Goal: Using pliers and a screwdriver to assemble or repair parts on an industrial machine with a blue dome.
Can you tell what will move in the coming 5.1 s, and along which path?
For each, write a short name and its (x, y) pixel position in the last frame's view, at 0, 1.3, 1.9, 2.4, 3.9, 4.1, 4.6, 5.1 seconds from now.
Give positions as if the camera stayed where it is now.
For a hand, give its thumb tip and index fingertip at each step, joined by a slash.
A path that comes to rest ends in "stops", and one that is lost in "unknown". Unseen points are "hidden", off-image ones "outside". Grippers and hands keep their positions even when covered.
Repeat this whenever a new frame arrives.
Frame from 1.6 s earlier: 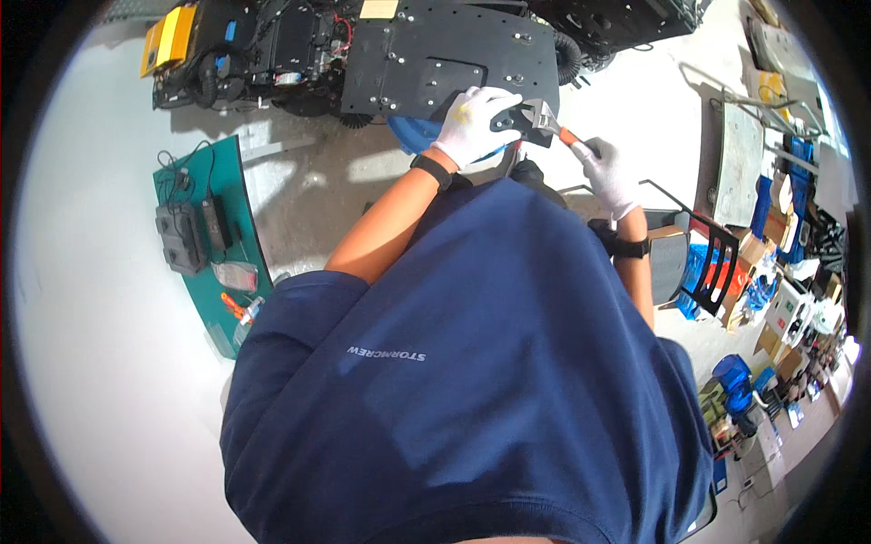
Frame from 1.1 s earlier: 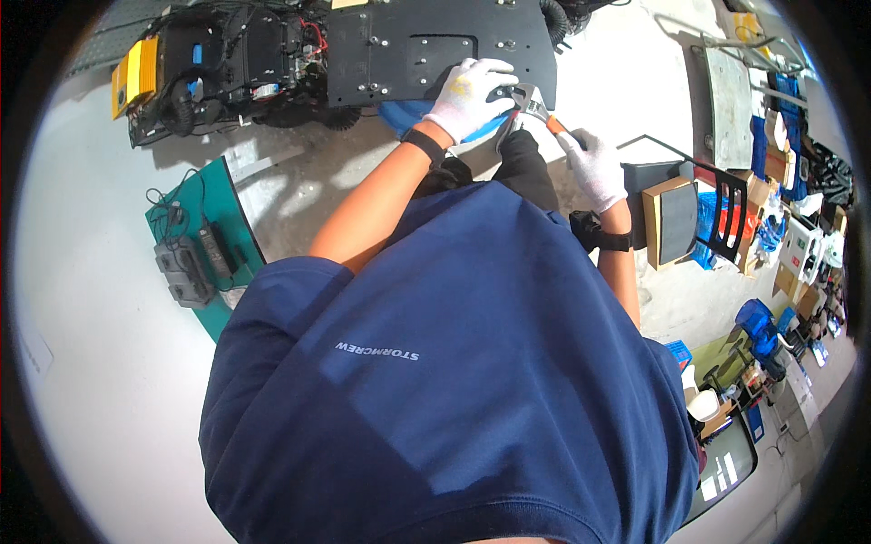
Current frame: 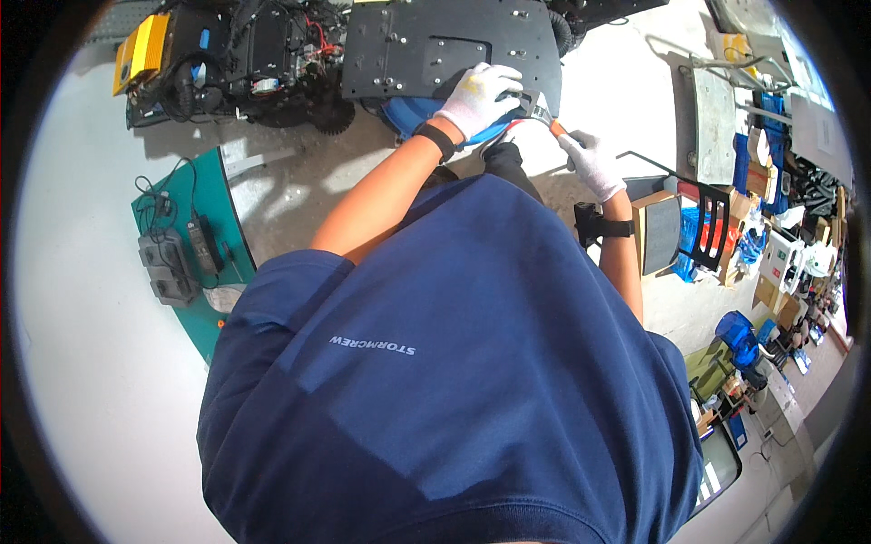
adjustable wrench with orange handle: (557, 128) (530, 57) (541, 66) (570, 62) (542, 136) (545, 135) (549, 125) (539, 58)
left hand: (515, 101)/(517, 90) (464, 308)/(462, 311) (410, 321)/(415, 326) (398, 244)/(390, 255) (514, 99)/(526, 90) (514, 101)/(526, 88) (516, 104)/(525, 89) (525, 97)/(505, 80)
right hand: (561, 136)/(562, 142) (539, 47)/(537, 34) (538, 50)/(555, 45) (577, 53)/(594, 62) (543, 149)/(545, 154) (545, 140)/(547, 161) (546, 127)/(558, 148) (535, 60)/(548, 34)

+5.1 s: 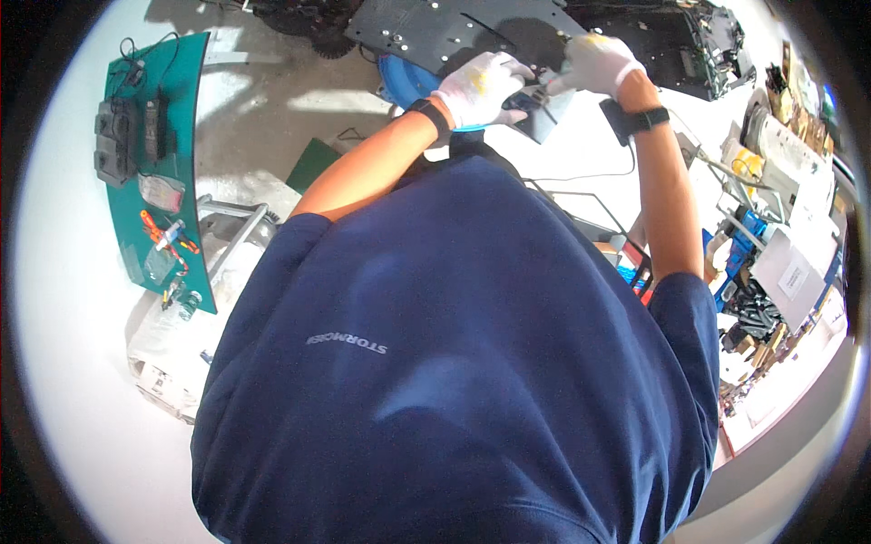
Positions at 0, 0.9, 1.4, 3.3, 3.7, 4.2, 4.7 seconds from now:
adjustable wrench with orange handle: (558, 84) (574, 138) (542, 155) (564, 91) (532, 59) (572, 93) (553, 145)
left hand: (523, 113)/(514, 88) (517, 120)/(537, 95) (514, 116)/(527, 99) (516, 116)/(532, 79) (524, 107)/(519, 59) (515, 114)/(527, 71) (507, 112)/(520, 96)
right hand: (553, 84)/(581, 67) (580, 144)/(579, 171) (544, 163)/(543, 175) (622, 53)/(595, 52) (532, 5)/(523, 1) (620, 81)/(615, 66) (591, 172)/(585, 162)

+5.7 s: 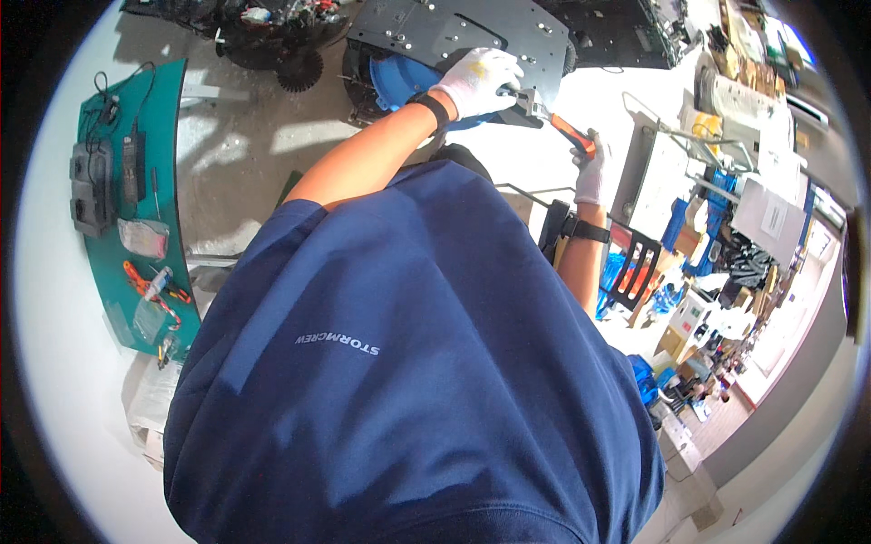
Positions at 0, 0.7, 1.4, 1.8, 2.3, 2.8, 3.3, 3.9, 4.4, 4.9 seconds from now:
adjustable wrench with orange handle: (558, 124) (550, 78) (540, 54) (575, 93) (554, 120) (543, 128) (544, 128) (544, 74) (524, 49) (580, 89)
left hand: (511, 97)/(512, 85) (512, 106)/(512, 71) (515, 100)/(504, 62) (519, 110)/(528, 73) (507, 105)/(518, 88) (505, 105)/(517, 88) (508, 105)/(518, 88) (513, 109)/(515, 73) (518, 103)/(502, 70) (533, 106)/(534, 76)
right hand: (597, 134)/(588, 130) (586, 46)/(576, 47) (556, 12)/outside (618, 85)/(613, 72) (595, 134)/(589, 123) (581, 155)/(577, 143) (586, 147)/(577, 138) (576, 32)/(564, 30) outside (622, 71)/(612, 58)

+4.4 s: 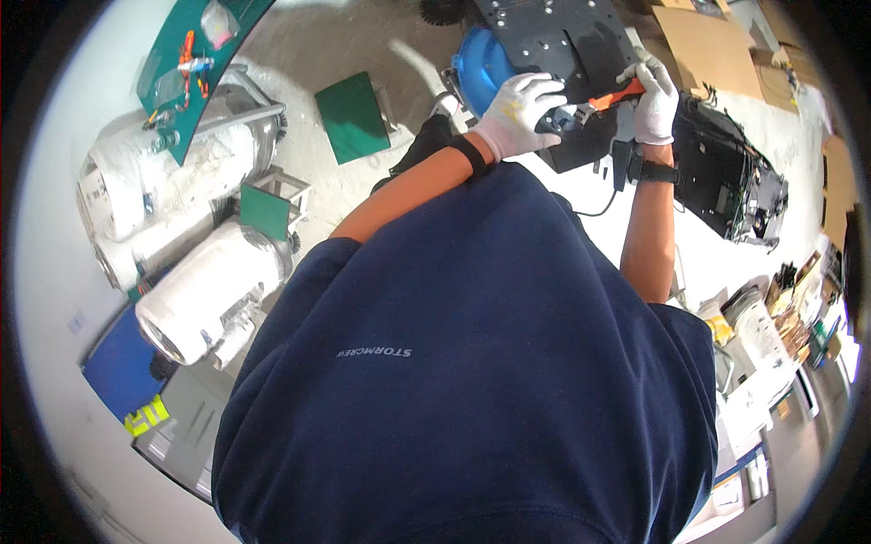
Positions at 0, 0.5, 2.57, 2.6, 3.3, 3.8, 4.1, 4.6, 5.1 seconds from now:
adjustable wrench with orange handle: (602, 102) (620, 167) (558, 185) (557, 185) (582, 169) (600, 112) (600, 103) (623, 148) (564, 186)
left hand: (556, 137)/(565, 101) (568, 151)/(590, 128) (549, 140)/(578, 140) (549, 140)/(578, 140) (548, 146)/(584, 121) (567, 142)/(574, 103) (572, 134)/(578, 99) (579, 134)/(611, 105) (541, 133)/(579, 118)
right hand: (641, 67)/(633, 50) (673, 183)/(672, 167) (579, 187)/(568, 193) (585, 196)/(574, 194) (644, 191)/(621, 179) (646, 64)/(628, 65) (637, 46)/(620, 49) (669, 144)/(663, 141) (565, 202)/(559, 202)

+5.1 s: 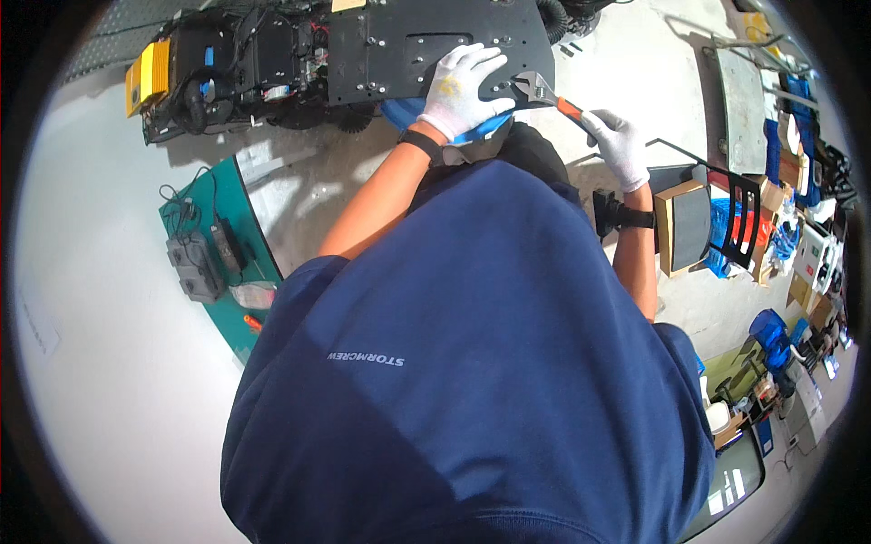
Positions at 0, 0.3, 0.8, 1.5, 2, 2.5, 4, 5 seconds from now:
adjustable wrench with orange handle: (568, 107) (564, 113) (565, 107) (563, 80) (493, 36) (496, 24) (564, 106) (565, 109)
left hand: (506, 102)/(504, 60) (508, 97)/(510, 71) (509, 91)/(508, 75) (513, 98)/(503, 61) (517, 88)/(483, 59) (514, 82)/(466, 52) (506, 93)/(505, 79) (508, 92)/(506, 79)
right hand: (582, 116)/(580, 120) (578, 121)/(575, 124) (578, 115)/(577, 121) (604, 47)/(590, 57) outside outside (598, 117)/(592, 115) (579, 112)/(584, 121)

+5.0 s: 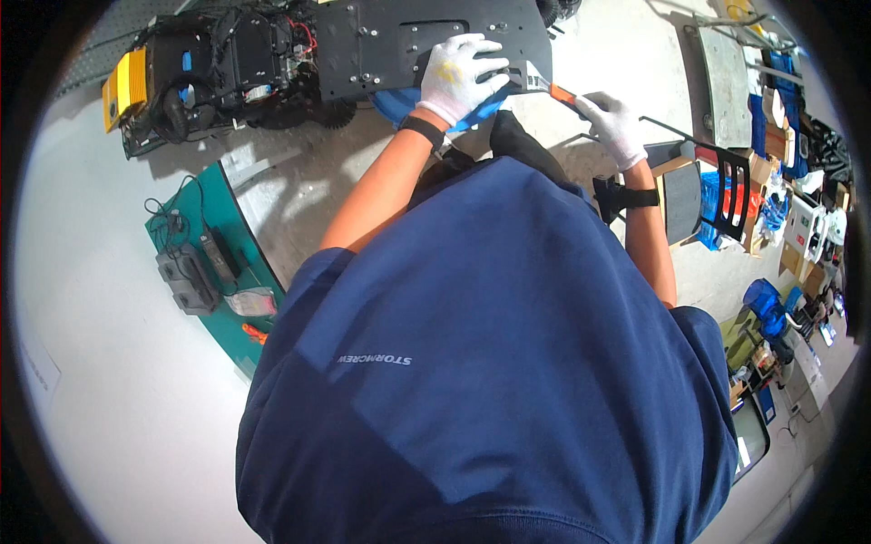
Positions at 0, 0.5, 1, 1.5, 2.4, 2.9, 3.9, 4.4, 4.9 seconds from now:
adjustable wrench with orange handle: (561, 94) (557, 91) (558, 94) (561, 98) (555, 66) (488, 21) (558, 91) (567, 53) (546, 21)
left hand: (504, 78)/(502, 66) (502, 79)/(502, 66) (502, 79)/(502, 67) (499, 79)/(498, 68) (500, 78)/(494, 65) (486, 52)/(465, 23) (504, 83)/(500, 65) (500, 50)/(491, 21) (505, 43)/(490, 24)
right hand: (575, 96)/(580, 105) (526, 77)/(556, 96) (537, 85)/(556, 86) (569, 101)/(569, 95) (572, 62)/(564, 59) (446, 16)/outside (577, 84)/(575, 94) (580, 56)/(584, 71) (557, 12)/(563, 16)

